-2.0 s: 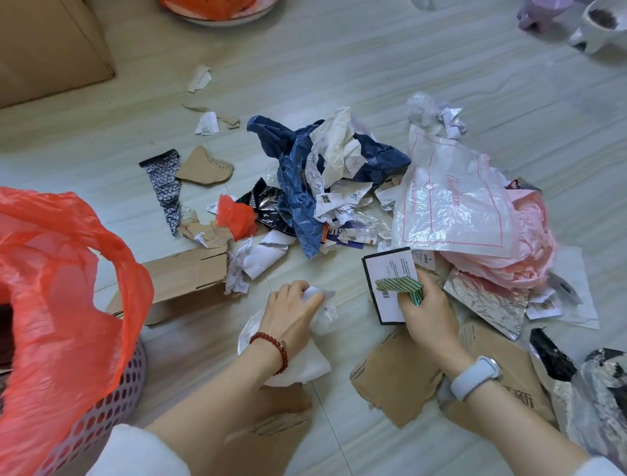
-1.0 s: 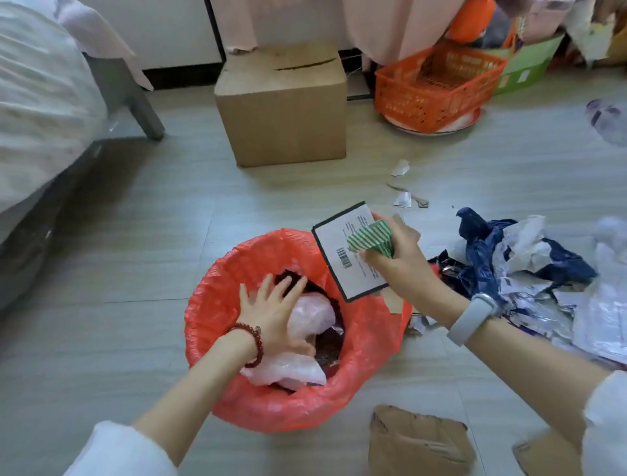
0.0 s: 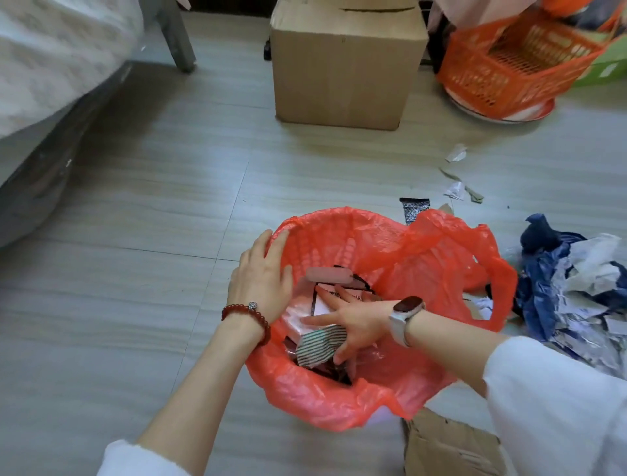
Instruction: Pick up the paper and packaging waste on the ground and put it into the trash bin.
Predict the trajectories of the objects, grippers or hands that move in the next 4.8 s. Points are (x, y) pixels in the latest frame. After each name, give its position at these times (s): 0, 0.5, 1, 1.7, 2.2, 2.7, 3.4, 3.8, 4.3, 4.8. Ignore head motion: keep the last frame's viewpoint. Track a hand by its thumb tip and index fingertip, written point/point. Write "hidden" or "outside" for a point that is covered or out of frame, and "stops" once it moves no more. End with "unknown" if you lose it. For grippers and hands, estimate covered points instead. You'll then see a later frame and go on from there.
trash bin with red liner: (353, 319) (353, 319) (249, 301) (293, 300) (293, 300) (293, 300) (293, 300) (293, 300) (293, 300) (264, 302)
barcode card and green striped wrapper: (328, 324) (364, 227) stops
flattened cardboard box: (457, 306) (457, 306) (457, 306) (423, 306) (468, 304) stops
crumpled white paper: (480, 306) (480, 306) (480, 306) (480, 316) (484, 319) (493, 323) (487, 346) (513, 309) (377, 214) (300, 304)
brown tape scrap: (442, 272) (442, 272) (442, 272) (442, 272) (440, 275) hidden hidden hidden hidden (372, 267)
red plastic scrap: (478, 275) (478, 275) (478, 275) (478, 275) (478, 275) (478, 275) (457, 295) (416, 294) (351, 292) (262, 290)
left hand: (287, 264)/(286, 225) (396, 241)/(394, 207) (342, 226)/(335, 207) (436, 325)/(428, 319) (441, 291)/(442, 273) (452, 300)/(441, 300) (472, 313)/(462, 308) (474, 264)/(479, 261) (318, 203)/(309, 201) (210, 281)/(175, 253)
right hand: (333, 358)/(300, 318) (430, 249)/(425, 216) (364, 281)/(352, 292) (467, 332)/(461, 307) (475, 343)/(482, 334) (499, 338)/(499, 301) (505, 365)/(495, 330) (519, 313)/(512, 309) (382, 201)/(373, 181) (337, 275)/(331, 231)

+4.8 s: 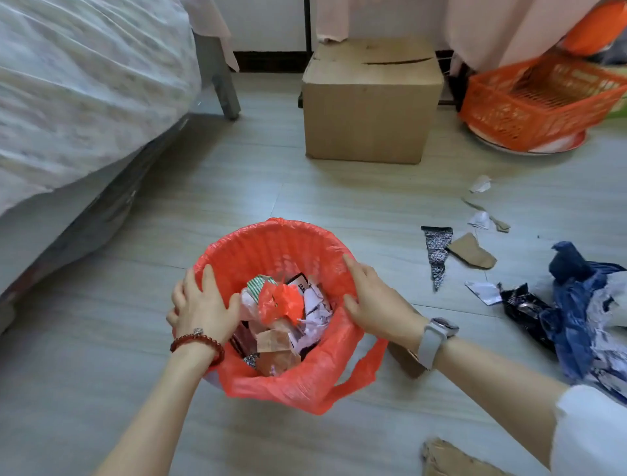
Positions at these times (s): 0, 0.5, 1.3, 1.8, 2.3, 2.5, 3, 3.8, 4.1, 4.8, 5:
trash bin with red liner: (282, 314) (395, 268) (430, 265) stops
white plastic bag with red print: outside outside outside outside outside outside outside outside outside (400, 268) (384, 281)
left hand: (236, 291)/(209, 266) (350, 244)/(339, 219) outside outside outside outside outside outside outside (363, 227)/(359, 199) (365, 227)/(362, 196)
right hand: (348, 290)/(344, 249) (472, 261)/(469, 226) outside outside outside outside outside outside outside (412, 272)/(388, 257) (399, 286)/(376, 276)

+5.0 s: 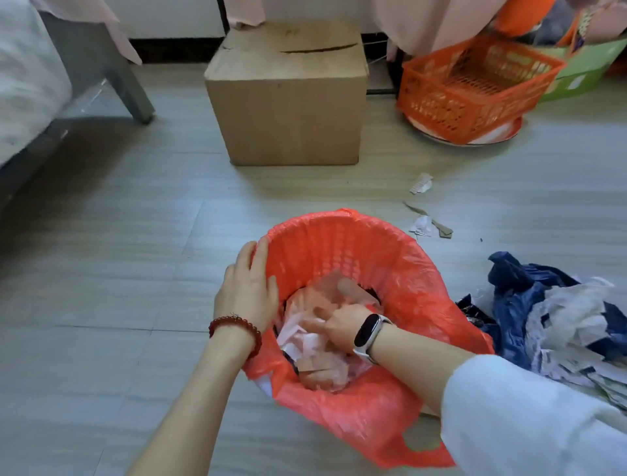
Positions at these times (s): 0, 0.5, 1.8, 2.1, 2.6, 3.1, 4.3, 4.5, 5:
white plastic bag with red print: (306, 329) (336, 312) (336, 312) (336, 312) (336, 312) (336, 312) (336, 312) (336, 312) hidden
pink plastic bag: hidden hidden outside outside outside outside outside outside (395, 325)
silver foil pouch: outside outside outside outside outside outside outside outside (503, 264)
left hand: (269, 273)/(262, 232) (339, 231)/(335, 211) outside outside outside outside outside outside (378, 331)/(381, 256)
right hand: (325, 332)/(300, 320) (391, 276)/(373, 257) outside outside outside outside outside outside (493, 297)/(498, 228)

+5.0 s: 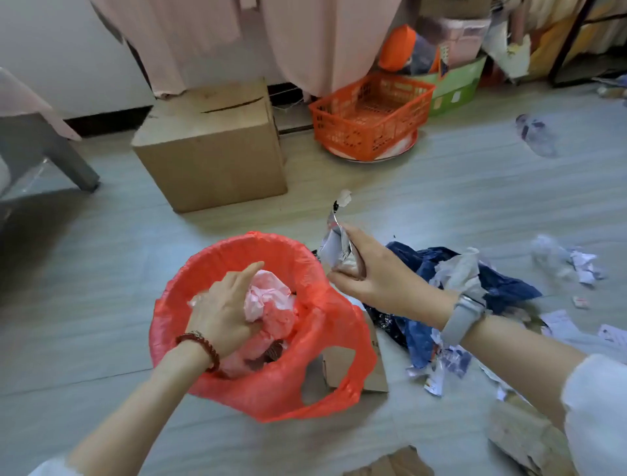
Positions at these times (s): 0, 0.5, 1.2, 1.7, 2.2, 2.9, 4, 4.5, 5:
pink plastic bag: (266, 309) (211, 326) (238, 354) (236, 319) stops
silver foil pouch: (340, 248) (234, 276) (255, 325) (254, 301) (254, 301) hidden hidden hidden hidden
translucent plastic sleeve: (598, 378) (598, 378) (598, 378) (598, 378) (598, 378) (598, 378) (581, 401) (566, 402) (505, 391)
white QR code label: (551, 402) (551, 402) (551, 402) (551, 402) (551, 402) (551, 402) (551, 402) (551, 402) (500, 395)
bunch of white paper scraps: (478, 328) (478, 328) (478, 328) (478, 328) (478, 328) (478, 328) (489, 373) (478, 350) (467, 350)
left hand: (267, 320)/(262, 261) (212, 359)/(203, 280) (174, 310)/(170, 268) (198, 251)/(200, 237) (454, 286)/(457, 271) (510, 360)/(506, 338) (495, 378)/(490, 368) (473, 362)/(478, 349) (472, 365)/(465, 339)
right hand: (326, 272)/(324, 224) (217, 316)/(211, 274) (249, 354)/(242, 337) (245, 295)/(236, 271) (527, 307)/(513, 301) (578, 388)/(581, 342) (576, 417)/(574, 385) (588, 418)/(576, 394) (522, 401)/(520, 383)

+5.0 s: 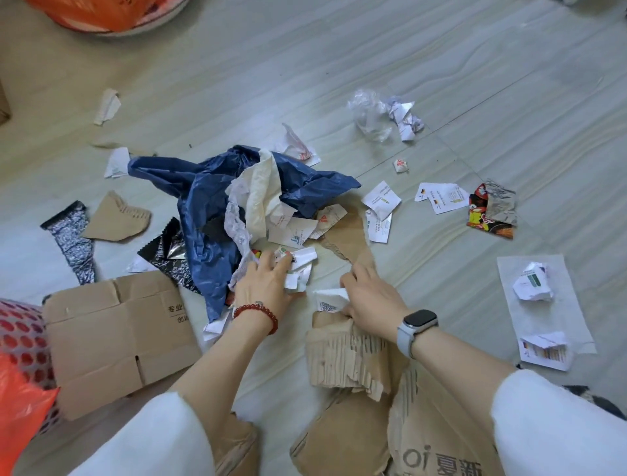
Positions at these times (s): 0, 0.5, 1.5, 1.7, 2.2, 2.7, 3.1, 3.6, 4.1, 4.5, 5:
translucent plastic sleeve: (333, 297) (343, 290) (298, 334) (304, 328) (308, 324) (323, 308) (330, 301) (135, 151) outside outside outside
white QR code label: (326, 305) hidden hidden hidden hidden hidden hidden (9, 103) outside hidden hidden
bunch of white paper scraps: (292, 267) (260, 249) (269, 217) (269, 216) (236, 220) (282, 272) (298, 251) (76, 104) outside outside outside
crumpled white tissue: (257, 194) (257, 194) (257, 194) (268, 190) (220, 210) (202, 331) stops
left hand: (297, 284)/(288, 255) (258, 256)/(255, 231) (265, 227)/(234, 171) (267, 236)/(257, 207) (219, 221)/(215, 213) (304, 295)/(279, 277) (268, 281)/(275, 261) outside outside outside outside
right hand: (348, 302)/(346, 283) (351, 289)/(357, 288) (306, 337)/(293, 296) (313, 330)/(307, 306) (312, 326)/(309, 300) (327, 312)/(330, 287) (330, 303)/(332, 282) (121, 146)/(128, 95) outside outside outside

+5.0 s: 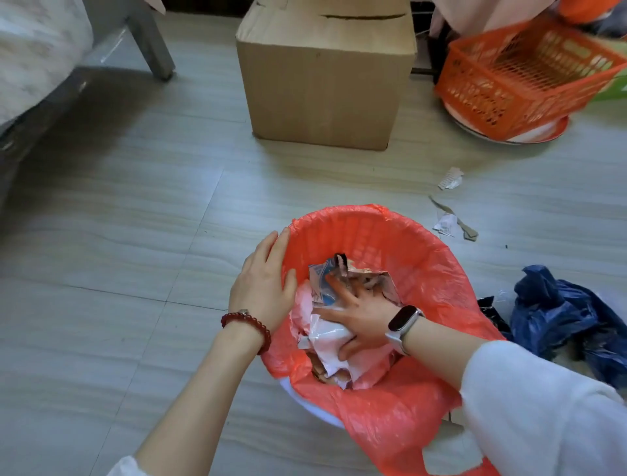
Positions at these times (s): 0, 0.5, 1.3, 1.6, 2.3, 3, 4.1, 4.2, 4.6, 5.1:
translucent plastic sleeve: (343, 343) (362, 327) (362, 327) (362, 327) (362, 327) (362, 327) hidden hidden hidden hidden
dark blue plastic bag: (558, 319) (558, 319) (558, 319) (558, 319) outside outside (365, 337) (380, 344) (377, 350) (434, 352)
left hand: (290, 267)/(286, 224) (288, 276)/(295, 230) (580, 266)/(585, 233) (578, 279)/(580, 245) outside outside (292, 259)/(298, 221) (292, 260)/(298, 222) (292, 263)/(298, 224) (425, 226)/(421, 197)
right hand: (339, 356)/(310, 304) (384, 299)/(368, 261) (611, 299)/(613, 271) (538, 324)/(566, 272) outside outside (366, 371)/(337, 297) (380, 362)/(355, 287) (379, 371)/(342, 339) (515, 286)/(503, 267)

